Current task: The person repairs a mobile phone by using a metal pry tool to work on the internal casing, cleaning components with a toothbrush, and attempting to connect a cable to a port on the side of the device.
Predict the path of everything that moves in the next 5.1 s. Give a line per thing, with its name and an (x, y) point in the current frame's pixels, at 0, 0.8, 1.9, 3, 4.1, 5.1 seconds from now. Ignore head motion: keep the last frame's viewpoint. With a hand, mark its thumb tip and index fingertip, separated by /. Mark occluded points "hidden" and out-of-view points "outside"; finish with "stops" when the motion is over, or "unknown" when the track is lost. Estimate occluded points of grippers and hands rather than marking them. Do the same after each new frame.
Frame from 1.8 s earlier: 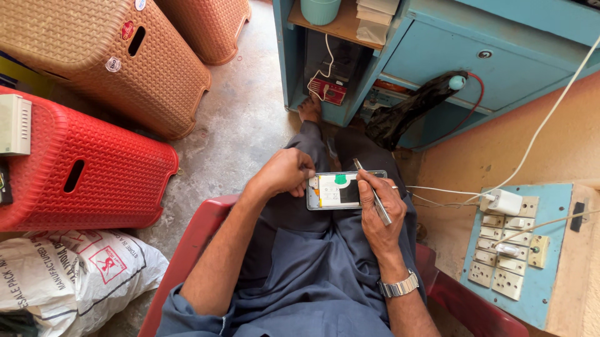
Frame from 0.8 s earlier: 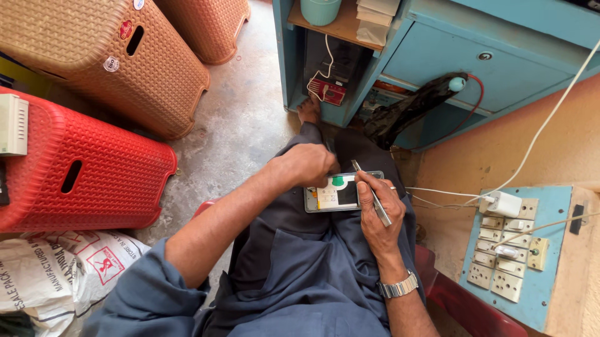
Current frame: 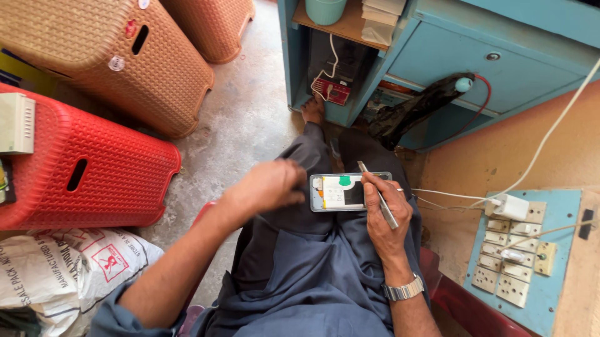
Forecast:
opened smartphone with exposed battery: (351, 191) (353, 194) (371, 197) (370, 195) stops
thin metal pry tool: (378, 196) (381, 198) (361, 219) (365, 219) (367, 214) (332, 219)
left hand: (298, 198)/(296, 185) (336, 205)/(312, 181) (343, 202)/(347, 192) (345, 198)/(348, 189) (344, 199)/(347, 189) (337, 197)/(345, 185)
right hand: (367, 184)/(367, 173) (369, 186)/(369, 175) (347, 206)/(348, 197) (354, 203)/(358, 196) (356, 199)/(358, 190) (328, 218)/(323, 200)

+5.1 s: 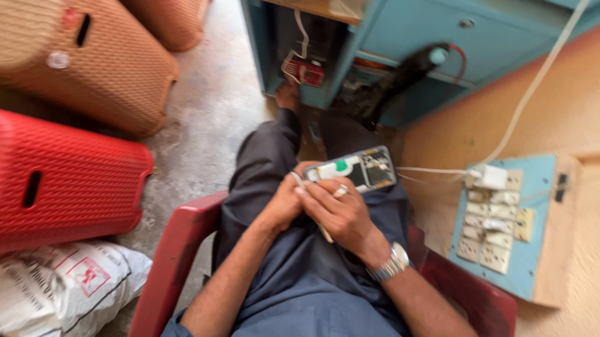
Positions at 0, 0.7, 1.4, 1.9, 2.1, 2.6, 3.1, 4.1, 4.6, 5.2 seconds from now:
thin metal pry tool: (311, 207) (301, 211) (370, 192) (362, 196) (354, 200) (359, 197) (363, 190) (333, 204) (369, 188) (389, 180)
right hand: (307, 206)/(300, 189) (300, 210)/(286, 193) (358, 180)/(363, 167) (350, 181)/(353, 170) (341, 186)/(341, 176) (348, 180)/(348, 169) (357, 176)/(357, 165) (319, 191)/(318, 182) (359, 172)/(360, 162) (380, 163)/(384, 153)

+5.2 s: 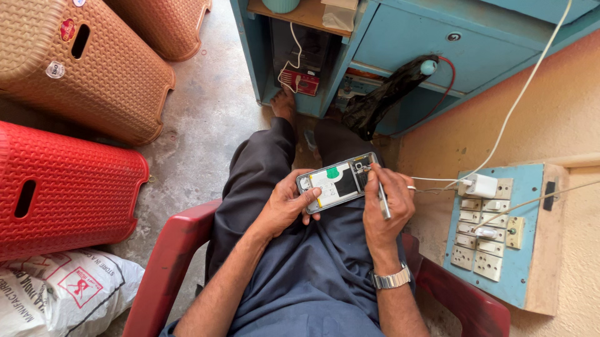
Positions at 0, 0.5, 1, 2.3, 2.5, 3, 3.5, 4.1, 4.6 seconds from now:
opened smartphone with exposed battery: (339, 183) (339, 182) (342, 181) (347, 199) stops
thin metal pry tool: (381, 190) (382, 188) (319, 212) (377, 195) (377, 193) (375, 195) (368, 195) (369, 194) (352, 194)
left hand: (318, 190)/(319, 176) (318, 189)/(319, 176) (316, 188)/(320, 176) (346, 175)/(344, 168) stops
right hand: (372, 173)/(375, 163) (375, 173)/(379, 164) (310, 201)/(308, 190) (367, 180)/(370, 170) (366, 179)/(368, 169) (364, 179)/(366, 169) (357, 180)/(359, 170) (358, 179)/(362, 168) (348, 181)/(350, 169)

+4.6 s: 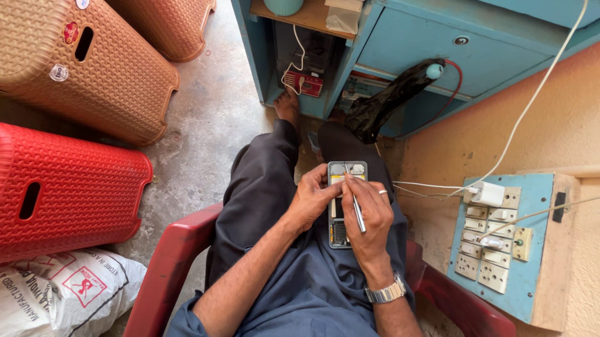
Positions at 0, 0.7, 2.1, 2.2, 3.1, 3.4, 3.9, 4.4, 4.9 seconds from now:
opened smartphone with exposed battery: (348, 205) (348, 203) (324, 194) (324, 191) (327, 185) (329, 184) (332, 184) stops
thin metal pry tool: (354, 200) (358, 195) (367, 195) (362, 197) (369, 197) (340, 202) (327, 204) (356, 202) (311, 212)
left hand: (346, 183)/(347, 173) (345, 182)/(347, 173) (322, 199)/(322, 177) (322, 197)/(324, 174) (305, 188)/(309, 175) stops
right hand: (350, 187)/(352, 175) (342, 184)/(344, 170) (354, 182)/(354, 173) (354, 182)/(354, 173) (357, 182)/(359, 173) (331, 191)/(333, 179) (315, 192)/(316, 183) (344, 187)/(344, 179) (301, 197)/(301, 186)

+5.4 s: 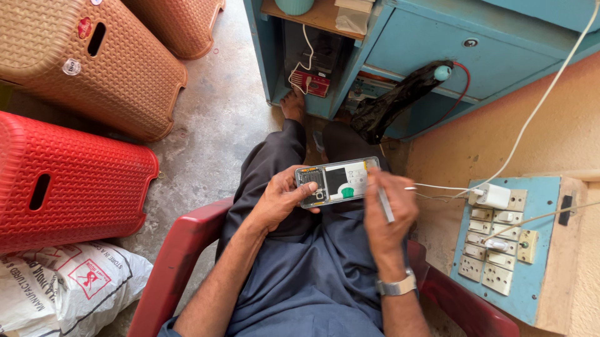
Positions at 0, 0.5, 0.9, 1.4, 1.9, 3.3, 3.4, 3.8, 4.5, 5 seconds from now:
opened smartphone with exposed battery: (338, 183) (342, 183) (335, 197) (346, 193) (350, 201) (352, 201) (351, 202) (352, 201) (358, 200) (356, 207)
thin metal pry tool: (382, 195) (317, 205) (346, 193) (359, 189) (366, 189) (360, 196) (351, 200) (351, 199) (385, 188) (380, 198)
left hand: (314, 183)/(318, 172) (315, 184)/(320, 173) (323, 187)/(334, 177) (336, 192)/(336, 172) (336, 192)/(345, 165) (336, 192)/(347, 165) (336, 193)/(346, 165) (335, 190)/(347, 165) (341, 190)/(346, 173) (340, 194)/(350, 173)
right hand: (368, 179)/(369, 172) (307, 194)/(306, 183) (332, 191)/(328, 180) (343, 180)/(343, 167) (353, 176)/(355, 167) (344, 184)/(343, 174) (334, 190)/(334, 180) (334, 190)/(334, 181) (371, 177)/(370, 163) (368, 184)/(370, 174)

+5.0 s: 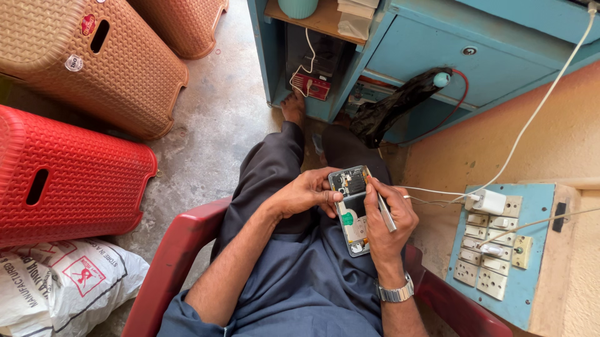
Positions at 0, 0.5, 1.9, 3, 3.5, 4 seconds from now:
opened smartphone with exposed battery: (356, 210) (355, 209) (355, 207) (336, 207) stops
thin metal pry tool: (381, 200) (361, 205) (358, 201) (371, 197) (371, 198) (375, 199)
left hand: (341, 196)/(351, 175) (340, 195)/(351, 174) (340, 190)/(350, 168) (334, 204)/(347, 159) (335, 203)/(347, 161) (331, 201)/(352, 165)
right hand: (369, 187)/(372, 176) (347, 195)/(349, 185) (343, 192)/(344, 179) (358, 186)/(360, 175) (356, 186)/(359, 176) (362, 186)/(363, 175)

